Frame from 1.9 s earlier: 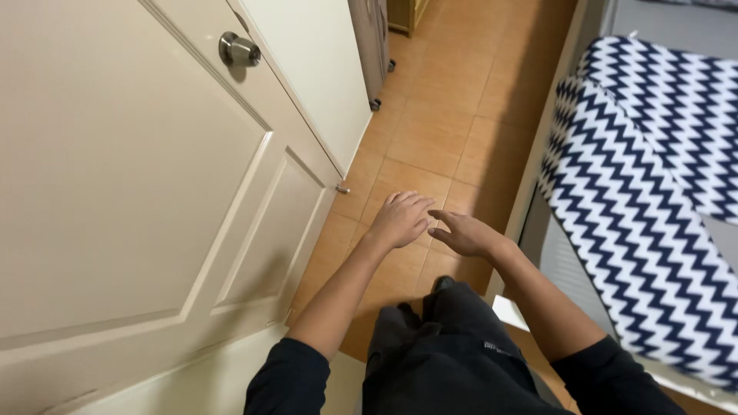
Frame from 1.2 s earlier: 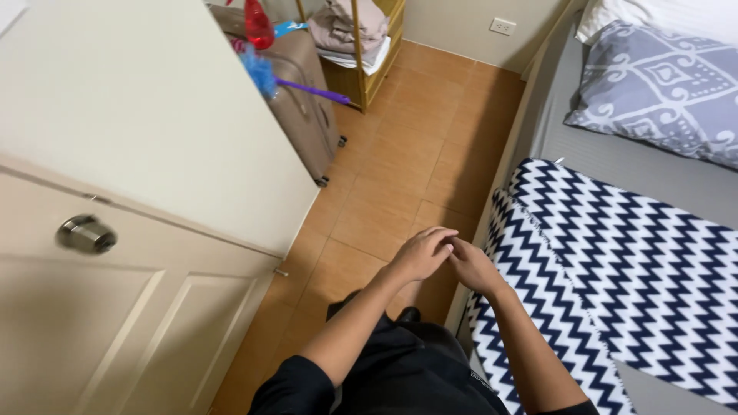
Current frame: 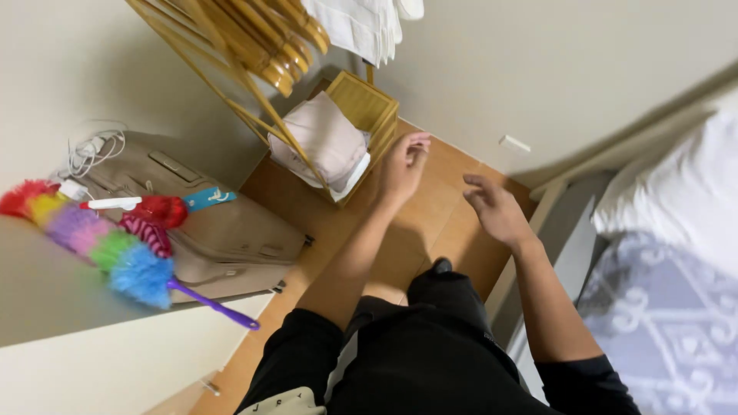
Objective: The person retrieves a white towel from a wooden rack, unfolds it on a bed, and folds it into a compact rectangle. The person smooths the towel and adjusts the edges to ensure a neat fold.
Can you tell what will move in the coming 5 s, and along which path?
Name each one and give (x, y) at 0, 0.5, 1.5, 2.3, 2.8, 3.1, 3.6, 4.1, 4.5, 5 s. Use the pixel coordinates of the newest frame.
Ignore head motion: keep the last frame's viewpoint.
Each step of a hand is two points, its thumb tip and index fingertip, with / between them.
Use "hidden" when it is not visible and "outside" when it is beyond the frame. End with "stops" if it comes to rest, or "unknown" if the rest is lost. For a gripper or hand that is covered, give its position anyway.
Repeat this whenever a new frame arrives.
white towel: (346, 25) (346, 25) outside outside outside outside outside (302, 19) (335, 32) (415, 147)
left hand: (426, 148)/(426, 135) outside outside outside outside outside outside (329, 7)/(319, 6) (361, 26)/(347, 30) (426, 84)/(413, 84)
right hand: (468, 196)/(466, 182) outside outside outside outside outside outside outside outside outside

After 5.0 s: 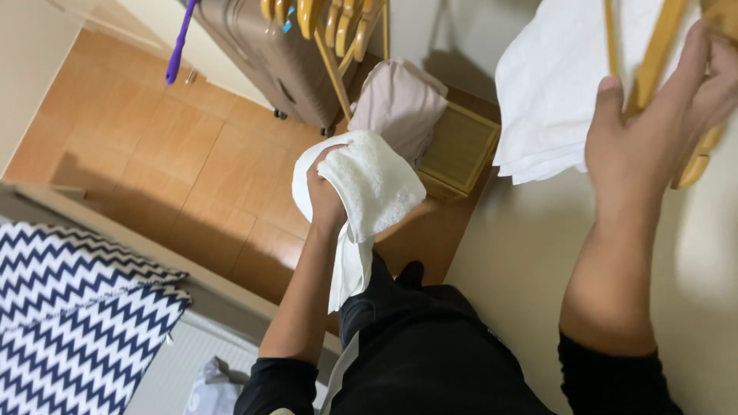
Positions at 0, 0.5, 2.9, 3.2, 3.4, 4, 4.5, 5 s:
white towel: (367, 194) (313, 206) (2, 360) (135, 291) (85, 319) outside (57, 360) (86, 337)
left hand: (351, 162)/(349, 148) (293, 206)/(287, 188) (128, 389)/(137, 387) (216, 269)/(223, 275) (141, 345)/(149, 343) outside (186, 314)/(197, 315) (189, 344)/(199, 333)
right hand: (615, 100)/(699, 36) (319, 201)/(316, 189) outside (113, 190)/(121, 195) (9, 263)/(18, 268) outside (31, 246)/(31, 256) (21, 272)/(38, 255)

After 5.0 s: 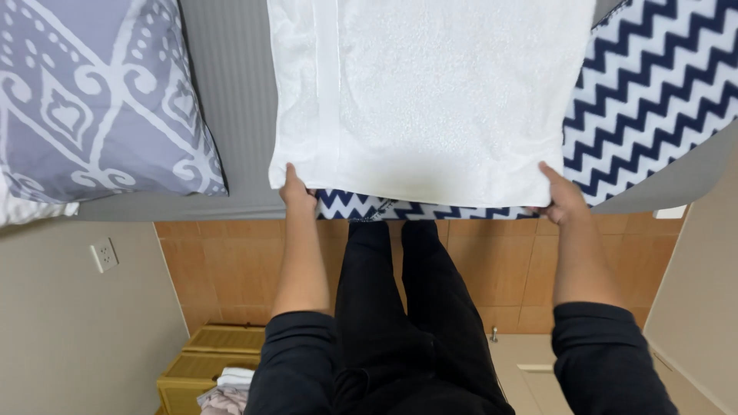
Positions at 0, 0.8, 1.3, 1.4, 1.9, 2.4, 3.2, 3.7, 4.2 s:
white towel: (424, 95) (416, 107) (419, 111) (419, 112) (464, 153) (496, 136) (446, 146) (485, 16) (459, 108)
left hand: (286, 159)/(293, 165) (281, 216)/(289, 219) (282, 223)/(289, 223) (298, 216)/(303, 217) (440, 242)/(424, 197) (133, 253)/(150, 235) (201, 271)/(220, 239) outside (72, 213)/(95, 184)
right hand: (542, 160)/(543, 171) (545, 208)/(544, 216) (556, 213)/(563, 211) (537, 218)/(548, 215) (449, 207)/(438, 206) outside (638, 299)/(622, 285) unknown

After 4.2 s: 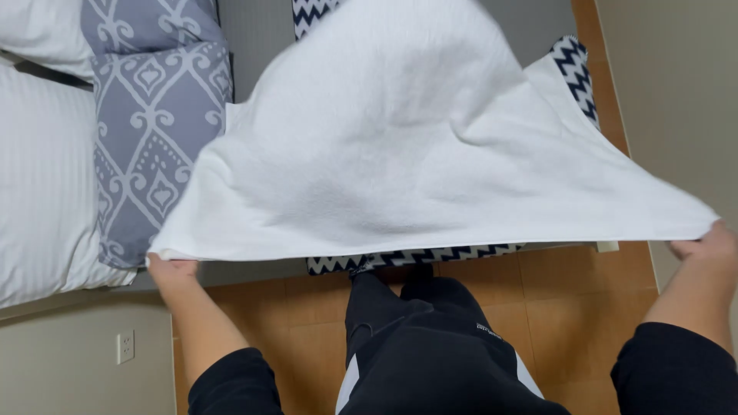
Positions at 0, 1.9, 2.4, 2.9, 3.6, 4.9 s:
white towel: (404, 156) hidden (389, 170) (397, 193) (422, 194) (545, 202)

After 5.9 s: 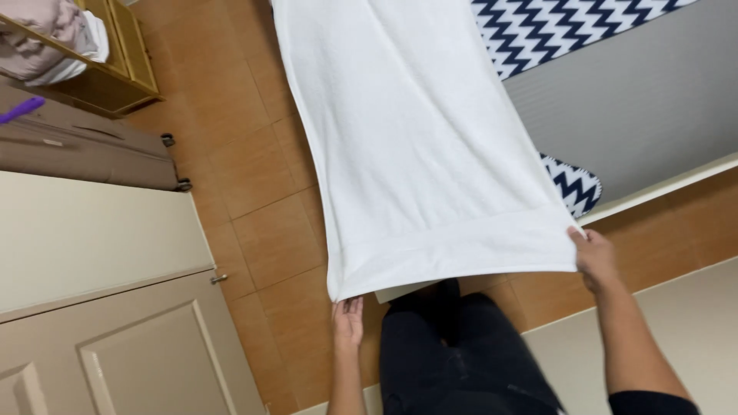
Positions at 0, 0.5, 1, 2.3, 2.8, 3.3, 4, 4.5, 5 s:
white towel: (415, 127) (388, 88) outside (583, 56) outside (636, 66) (615, 96) outside (698, 48)
left hand: (339, 297)/(338, 288) (311, 222)/(318, 209) (397, 194)/(383, 176) (502, 200)/(498, 186) outside (562, 249)/(555, 246) (613, 270)/(582, 277) outside outside/(700, 105)
right hand: (569, 227)/(564, 232) (523, 112)/(515, 116) outside (702, 61)/(690, 71) unknown

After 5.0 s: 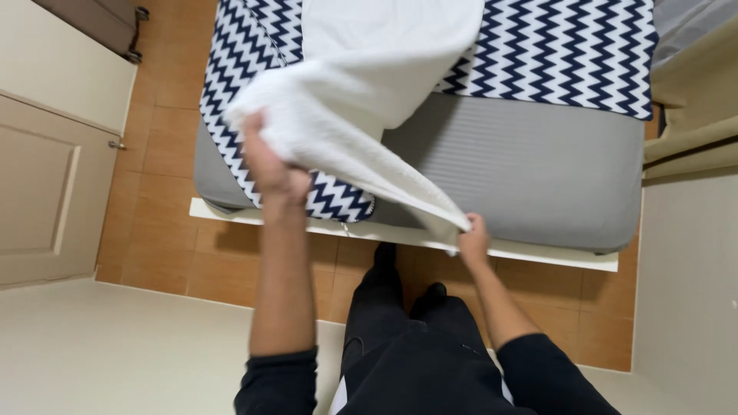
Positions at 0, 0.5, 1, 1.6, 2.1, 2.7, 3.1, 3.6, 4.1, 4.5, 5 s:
white towel: (369, 86) (383, 75) outside (387, 133) outside (360, 75) (383, 117) (376, 95) outside (386, 117) (408, 155)
left hand: (259, 113)/(269, 100) (321, 178)/(325, 171) outside (308, 262)/(316, 262) outside (239, 226)/(239, 209) (307, 285)/(316, 279) (284, 145)/(294, 136) outside (281, 250)/(291, 241) (333, 295)/(331, 297)
right hand: (465, 229)/(466, 216) (507, 131)/(483, 124) outside (528, 224)/(518, 225) outside (546, 106)/(553, 94) (523, 208)/(524, 210) (539, 167)/(540, 182) outside (550, 169)/(549, 166) (536, 227)/(534, 228)

